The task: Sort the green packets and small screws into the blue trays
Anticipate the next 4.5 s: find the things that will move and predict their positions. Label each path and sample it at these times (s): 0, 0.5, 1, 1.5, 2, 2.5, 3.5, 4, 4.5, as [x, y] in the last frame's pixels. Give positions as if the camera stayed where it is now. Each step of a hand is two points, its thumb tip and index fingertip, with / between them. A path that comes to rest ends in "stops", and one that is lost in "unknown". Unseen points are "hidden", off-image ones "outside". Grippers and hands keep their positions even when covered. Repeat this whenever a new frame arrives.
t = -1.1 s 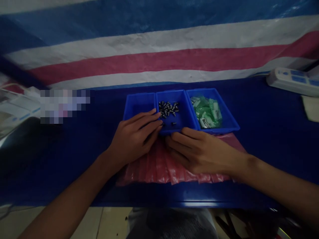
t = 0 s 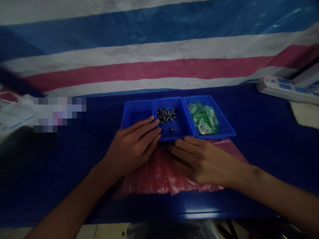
small black screw: hidden [171, 162] [180, 157] [184, 157] hidden hidden hidden hidden hidden
right hand: [173, 157]/[173, 160] [176, 166]/[172, 170] [178, 165]/[188, 159] [183, 170]/[193, 158] [189, 137]/[177, 133] [175, 154]/[176, 155] [190, 133]/[180, 126] [178, 153]/[177, 154] [181, 161]/[172, 161]

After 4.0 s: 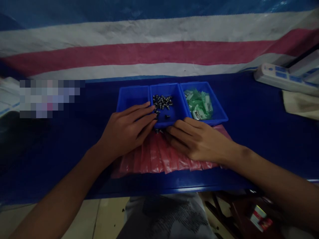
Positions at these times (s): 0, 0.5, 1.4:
right hand: [170, 137]/[171, 139] [173, 144]/[165, 145] [185, 119]/[173, 114]

